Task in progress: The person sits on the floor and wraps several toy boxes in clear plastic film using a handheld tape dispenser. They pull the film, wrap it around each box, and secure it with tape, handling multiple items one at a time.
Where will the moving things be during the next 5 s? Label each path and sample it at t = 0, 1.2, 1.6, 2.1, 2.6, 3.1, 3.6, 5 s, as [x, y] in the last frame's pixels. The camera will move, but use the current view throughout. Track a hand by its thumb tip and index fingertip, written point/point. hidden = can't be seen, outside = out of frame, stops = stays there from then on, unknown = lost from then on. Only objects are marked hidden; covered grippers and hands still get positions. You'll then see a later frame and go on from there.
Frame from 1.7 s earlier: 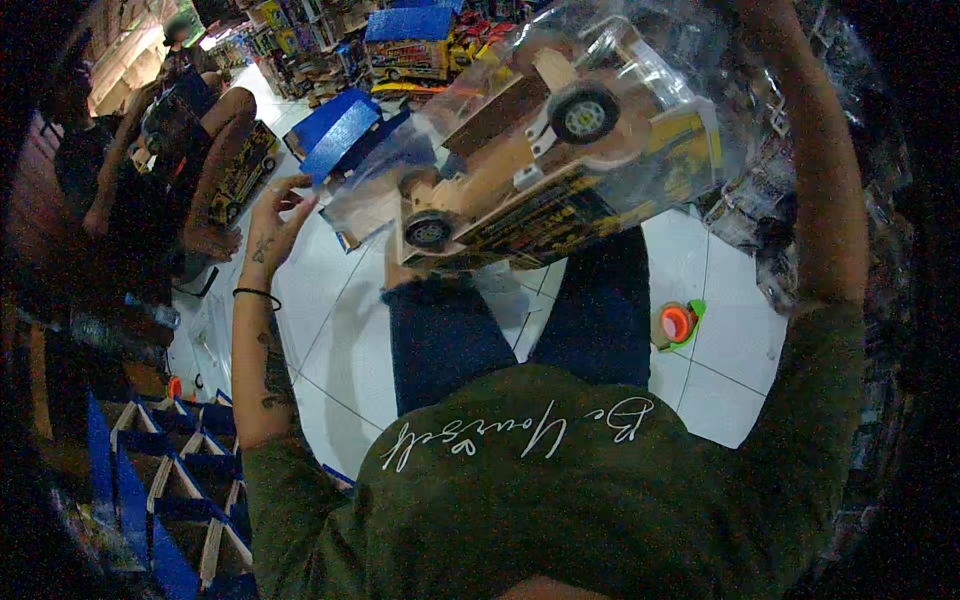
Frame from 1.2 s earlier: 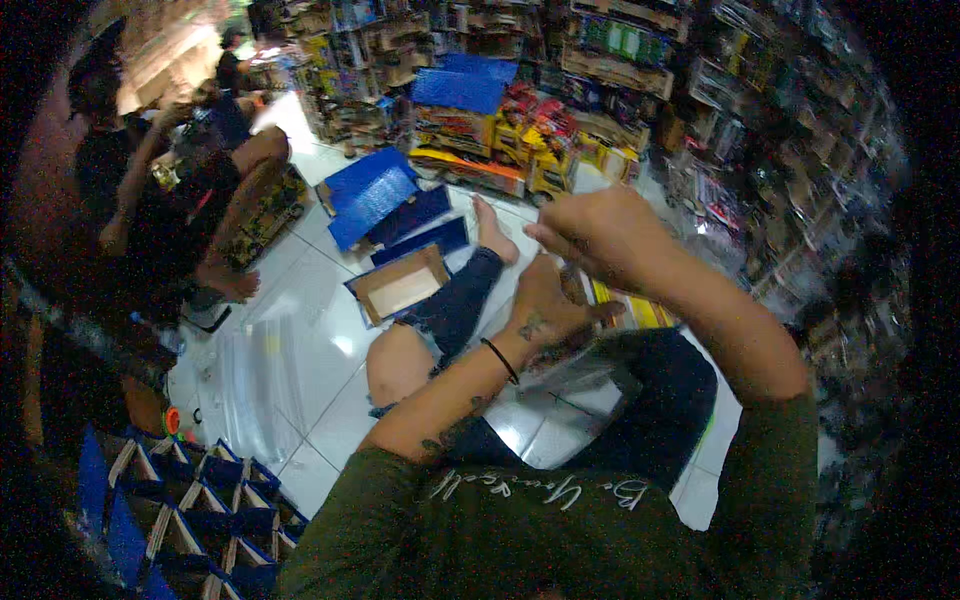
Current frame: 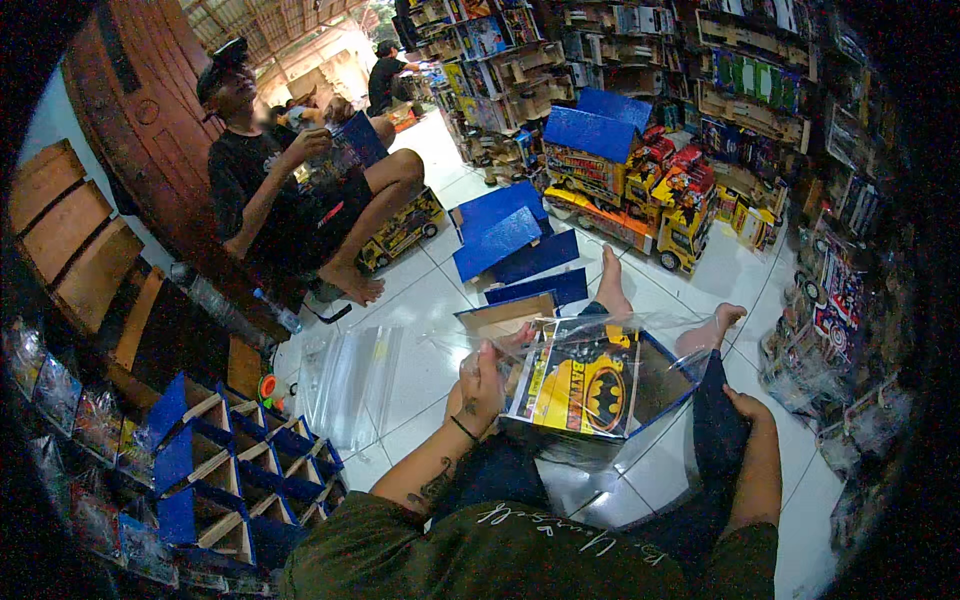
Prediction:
Batman toy truck in clear plastic bag: [588, 385] [581, 379] [581, 378] [582, 378] [543, 367] [536, 365] [551, 368] [563, 374]
left hand: [483, 347]/[506, 359] [475, 337]/[506, 332] [475, 333]/[508, 332] [480, 333]/[509, 329] [422, 324]/[447, 315] [423, 331]/[452, 321] [427, 327]/[458, 320] [434, 329]/[466, 319]
right hand: [719, 390]/[730, 401] [711, 398]/[733, 401] [711, 399]/[734, 400] [711, 399]/[735, 400] [710, 390]/[736, 391] [722, 353]/[738, 341] [653, 393]/[652, 380] [693, 270]/[696, 257]

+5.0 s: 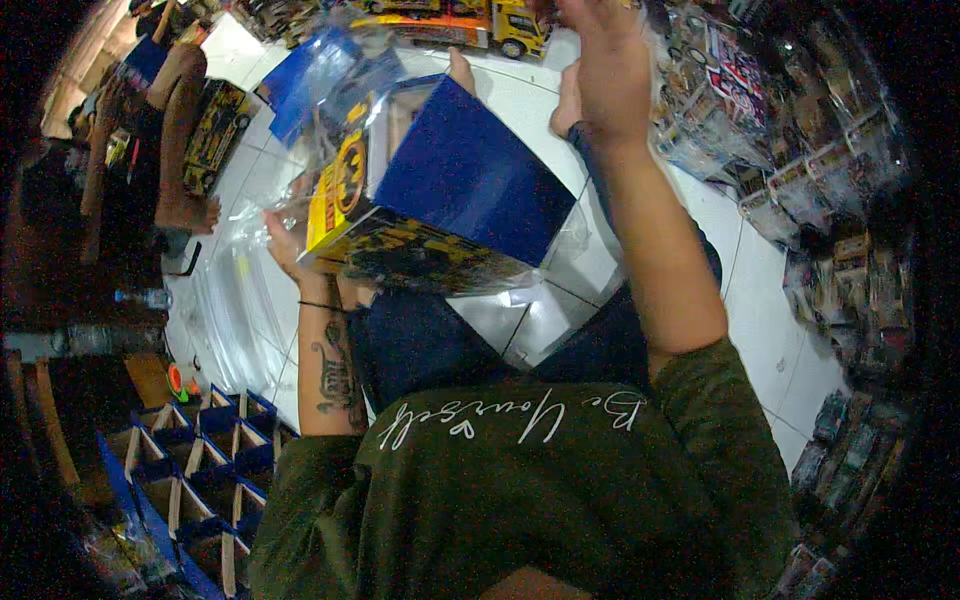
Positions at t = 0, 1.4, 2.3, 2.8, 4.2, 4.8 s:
Batman toy truck in clear plastic bag: [427, 192] [515, 201] [497, 217] [529, 202] [484, 165] [519, 196]
green and orange tape dispenser: [698, 332] [698, 332] [698, 332] [693, 324] [702, 388] [553, 8]
left hand: [263, 209]/[296, 181] [611, 317]/[610, 221] [649, 285]/[625, 180] [579, 275]/[564, 227] [534, 215]/[525, 193] [570, 265]/[566, 220]
right hand: outside [550, 86]/[545, 76] [610, 213]/[575, 176] [692, 323]/[723, 343] [743, 329]/[755, 285] outside

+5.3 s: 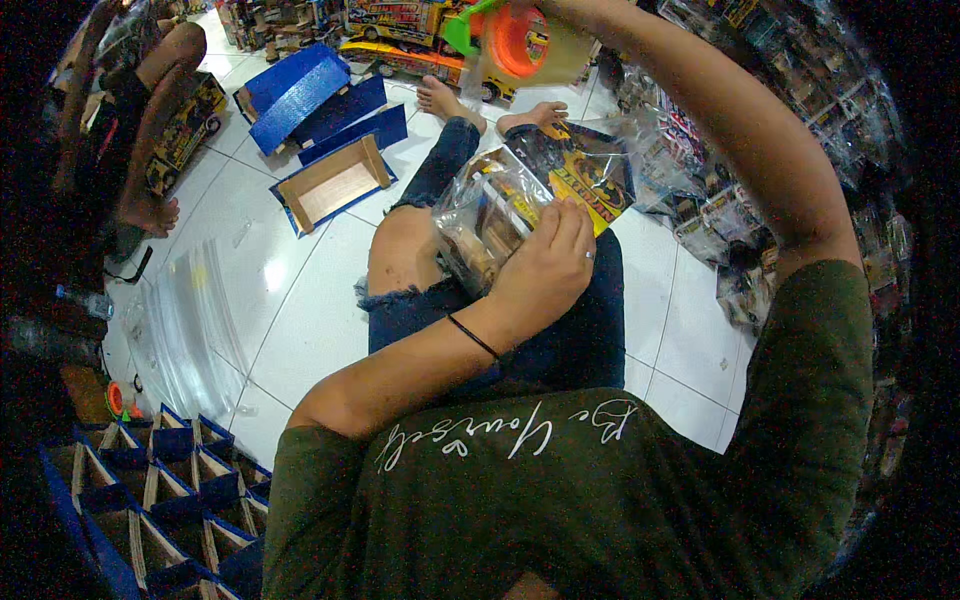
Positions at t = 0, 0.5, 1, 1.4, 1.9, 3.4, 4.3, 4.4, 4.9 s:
Batman toy truck in clear plastic bag: [533, 198] [533, 213] [537, 201] [545, 200] [538, 197] [522, 218] [508, 217] [510, 220] [495, 221]
green and orange tape dispenser: [514, 39] [567, 94] [677, 283] [615, 311] [629, 320] hidden [649, 308] [649, 308] [684, 183]
left hand: [576, 252]/[574, 212] [585, 260]/[586, 217] [587, 257]/[576, 230] [586, 267]/[630, 225] [497, 338]/[562, 292] [404, 184]/[390, 154] [508, 207]/[494, 208] [502, 207]/[491, 207] [522, 208]/[503, 210]
right hand: [506, 5]/[522, 4] [539, 64]/[546, 61] [702, 303]/[697, 245] [615, 335]/[611, 290] [632, 317]/[649, 310] [537, 219]/[528, 198] [644, 227]/[674, 213] [639, 310]/[678, 308] [702, 210]/[710, 192]

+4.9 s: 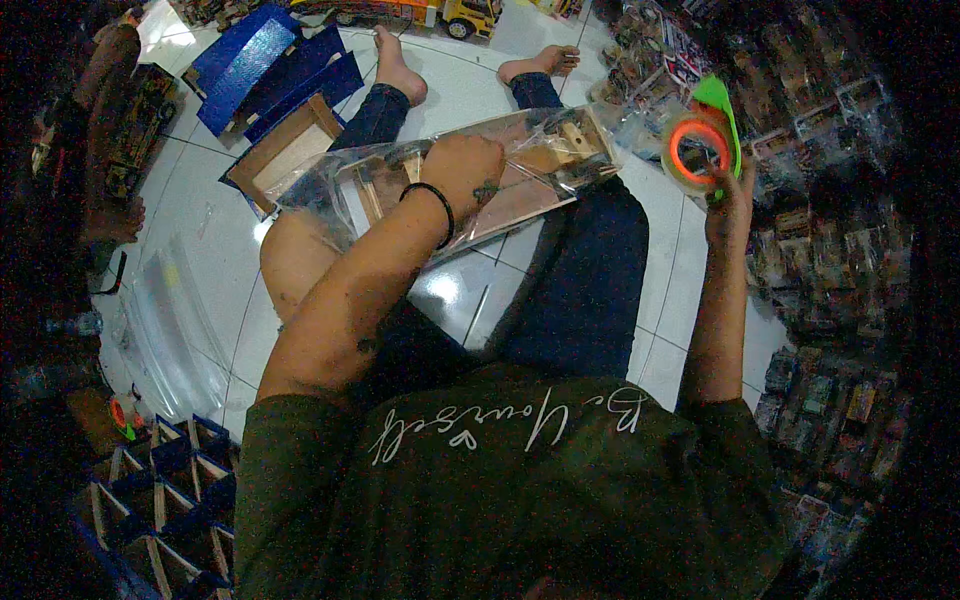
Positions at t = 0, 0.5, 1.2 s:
green and orange tape dispenser: [702, 144] [505, 80] [568, 270]
right hand: [718, 171]/[728, 151] [495, 55]/[506, 54] [603, 280]/[603, 227]

